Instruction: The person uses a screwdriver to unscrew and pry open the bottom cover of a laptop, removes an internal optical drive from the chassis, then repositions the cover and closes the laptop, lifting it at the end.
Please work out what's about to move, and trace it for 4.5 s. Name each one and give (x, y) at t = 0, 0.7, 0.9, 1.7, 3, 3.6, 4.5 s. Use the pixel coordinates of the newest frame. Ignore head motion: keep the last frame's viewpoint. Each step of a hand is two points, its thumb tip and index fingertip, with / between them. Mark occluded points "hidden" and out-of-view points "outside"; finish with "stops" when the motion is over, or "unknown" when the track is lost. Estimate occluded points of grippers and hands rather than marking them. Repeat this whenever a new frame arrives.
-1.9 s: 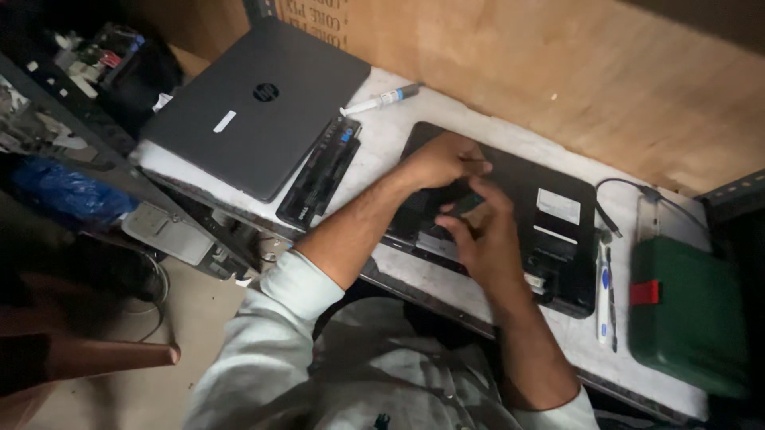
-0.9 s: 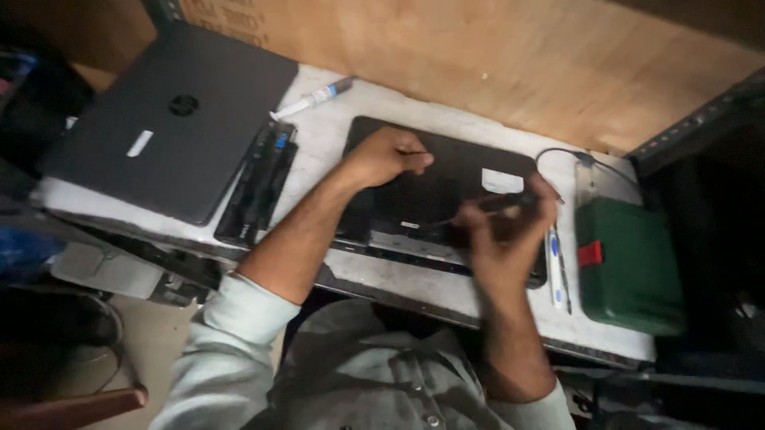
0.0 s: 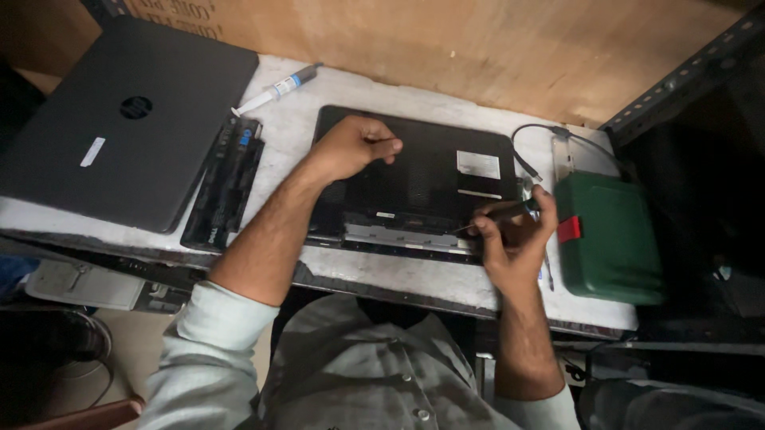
black-handled screwdriver: (502, 215) (524, 215) (511, 219) (508, 233) (488, 227) (486, 233) (498, 241)
left hand: (399, 146)/(393, 153) (409, 178)/(406, 172) (427, 201)/(426, 195) (403, 189)/(400, 187) (396, 187)/(394, 186) (395, 192)/(394, 189) (427, 212)/(427, 212)
right hand: (482, 220)/(537, 189) (511, 211)/(582, 212) (499, 213)/(559, 221) (487, 234)/(541, 215) (471, 234)/(505, 195) (471, 240)/(507, 207) (478, 233)/(549, 238)

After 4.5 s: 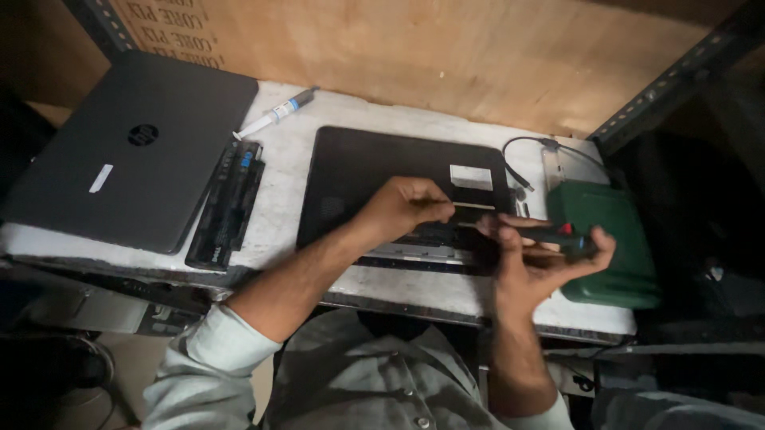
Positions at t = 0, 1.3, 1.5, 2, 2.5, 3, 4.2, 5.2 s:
black laptop with white labels on its underside: (406, 199) (406, 199) (406, 199) (427, 204) (409, 211) (391, 220) (372, 224) (365, 227)
black-handled screwdriver: (526, 233) (518, 233) (549, 239) (605, 256) (579, 260) (531, 198) (502, 204) (497, 214)
left hand: (448, 209)/(448, 210) (433, 190)/(447, 204) (426, 172)/(440, 189) (500, 292)/(512, 257) (477, 310)/(484, 282) (470, 318)/(470, 297) (462, 324)/(462, 300) (458, 324)/(458, 300)
right hand: (504, 226)/(580, 228) (500, 225)/(586, 236) (537, 233)/(622, 242) (597, 244)/(677, 269) (563, 251)/(650, 272) (518, 205)/(568, 168) (483, 214)/(523, 177) (481, 221)/(518, 189)

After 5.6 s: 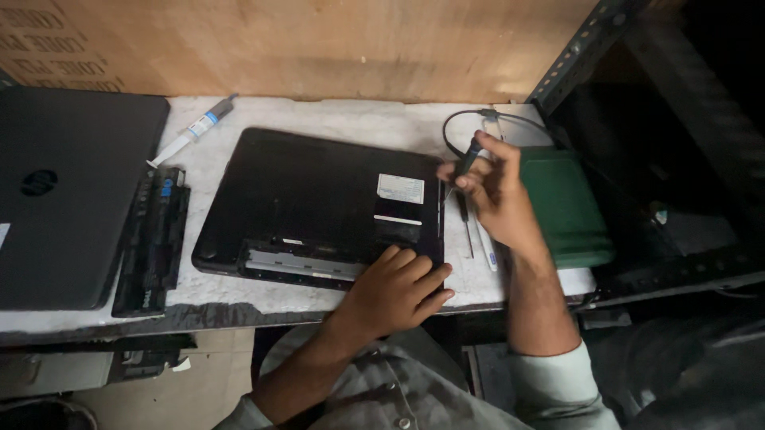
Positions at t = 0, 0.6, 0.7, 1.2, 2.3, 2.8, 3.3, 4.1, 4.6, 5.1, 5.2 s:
black-handled screwdriver: (465, 165) (464, 172) (465, 164) (470, 165) (422, 146) (377, 153) (380, 151) (377, 152) (372, 142) stops
silver optical drive: (514, 127) (514, 127) (514, 127) (514, 127) (514, 127) (514, 127) (493, 118) (462, 106) (484, 123) (452, 140) (452, 140)
black power cable: (488, 113) (488, 113) (488, 113) (488, 113) (488, 113) (488, 113) (488, 112) (454, 90) (456, 87) (452, 95) (451, 98)
left hand: (450, 298)/(446, 272) (450, 297)/(446, 274) (449, 296)/(445, 272) (449, 291)/(445, 274) (398, 169)/(383, 170) (374, 171)/(352, 177) stops
right hand: (458, 180)/(481, 140) (447, 177)/(482, 142) (449, 176)/(480, 140) (458, 169)/(491, 133) (421, 164)/(464, 100) (481, 156)/(510, 117) (491, 140)/(504, 121) (451, 121)/(450, 112) (528, 70)/(526, 84) (529, 120)/(543, 120) (524, 120)/(540, 120)

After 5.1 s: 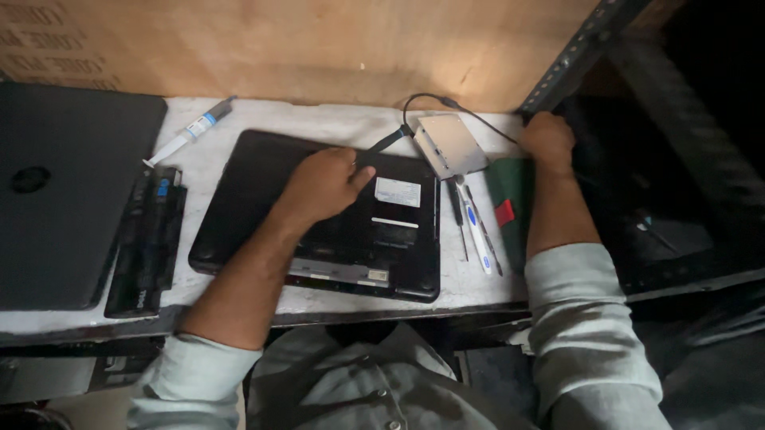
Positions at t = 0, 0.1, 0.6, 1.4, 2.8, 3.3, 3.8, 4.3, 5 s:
black-handled screwdriver: (377, 148) (377, 147) (373, 150) (371, 174) hidden hidden hidden hidden hidden
silver optical drive: (449, 145) (449, 145) (449, 145) (434, 137) (340, 128) (344, 137) (333, 136) (339, 141) (346, 148)
black plastic drive bezel strip: hidden hidden hidden (444, 137) (438, 150) (424, 173) (428, 181) (417, 188) (413, 188)
left hand: (371, 172)/(348, 174) (372, 172)/(349, 175) (370, 172)/(347, 174) (362, 152)/(345, 157) (315, 130)/(334, 120) (308, 135)/(331, 125) (282, 125)/(326, 113) (285, 129)/(327, 118) (298, 136)/(336, 132)
right hand: (521, 129)/(534, 128) (516, 128)/(532, 128) (524, 124)/(538, 117) (430, 165)/(444, 115) (457, 123)/(434, 130) (449, 170)/(439, 159) (450, 181)/(443, 173) (440, 183)/(430, 173) (435, 185)/(424, 174)

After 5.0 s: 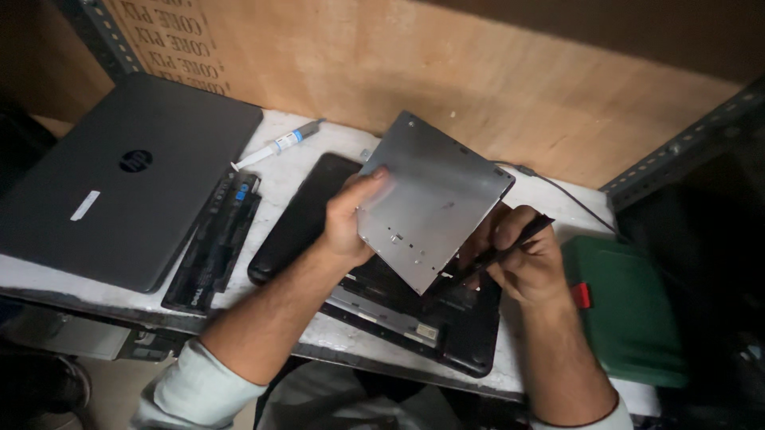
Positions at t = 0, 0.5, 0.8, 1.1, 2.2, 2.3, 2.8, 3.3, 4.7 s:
silver optical drive: (430, 201) (431, 204) (427, 201) (425, 201) (421, 188) (420, 185) (417, 180) (415, 177) (406, 171)
black plastic drive bezel strip: (490, 256) (486, 254) (486, 248) (482, 243) (473, 219) (472, 216) (464, 212) (465, 206) (457, 190)
left hand: (377, 173)/(415, 175) (381, 178)/(415, 181) (380, 175)/(411, 177) (379, 176)/(410, 176) (381, 174)/(401, 173) (382, 173)/(399, 174) (387, 175)/(394, 180) (385, 174)/(392, 178) (376, 157)/(393, 158)
right hand: (517, 259)/(505, 244) (505, 255)/(496, 238) (492, 247)/(495, 226) (490, 243)/(502, 204) (487, 219)/(509, 167) (485, 213)/(504, 164) (466, 217)/(487, 162) (467, 217)/(489, 160) (463, 215)/(478, 161)

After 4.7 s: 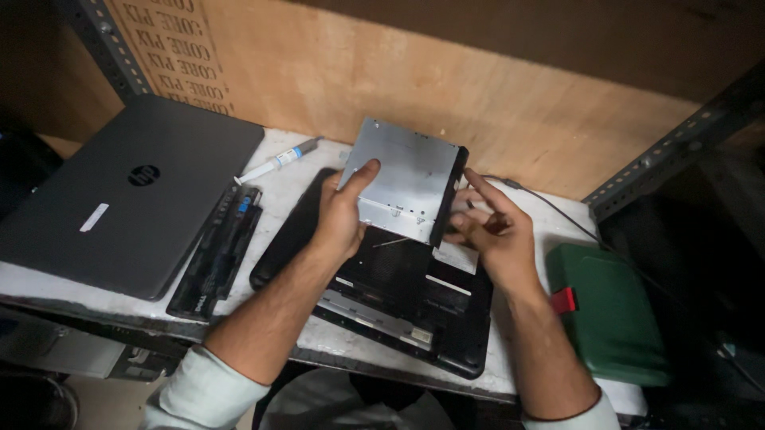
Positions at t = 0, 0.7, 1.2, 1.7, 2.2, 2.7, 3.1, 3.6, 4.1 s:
silver optical drive: (402, 179) (433, 214) (421, 215) (413, 213) (418, 218) (421, 210) (454, 254) (459, 290) (530, 248)
black plastic drive bezel strip: (449, 196) (491, 201) (475, 210) (464, 208) (473, 214) (477, 187) (489, 236) (509, 299) (570, 265)
left hand: (372, 166)/(389, 168) (405, 198)/(406, 199) (396, 189)/(407, 192) (392, 184)/(401, 186) (401, 188)/(410, 193) (405, 214)/(384, 216) (416, 282)/(409, 285) (432, 313)/(424, 312) (422, 218)/(405, 190)
right hand: (456, 220)/(469, 169) (459, 219)/(492, 176) (462, 281)/(477, 169) (465, 266)/(468, 168) (508, 231)/(476, 169) (525, 198)/(481, 171) (524, 252)/(479, 190) (500, 356)/(450, 243) (533, 319)/(554, 218)

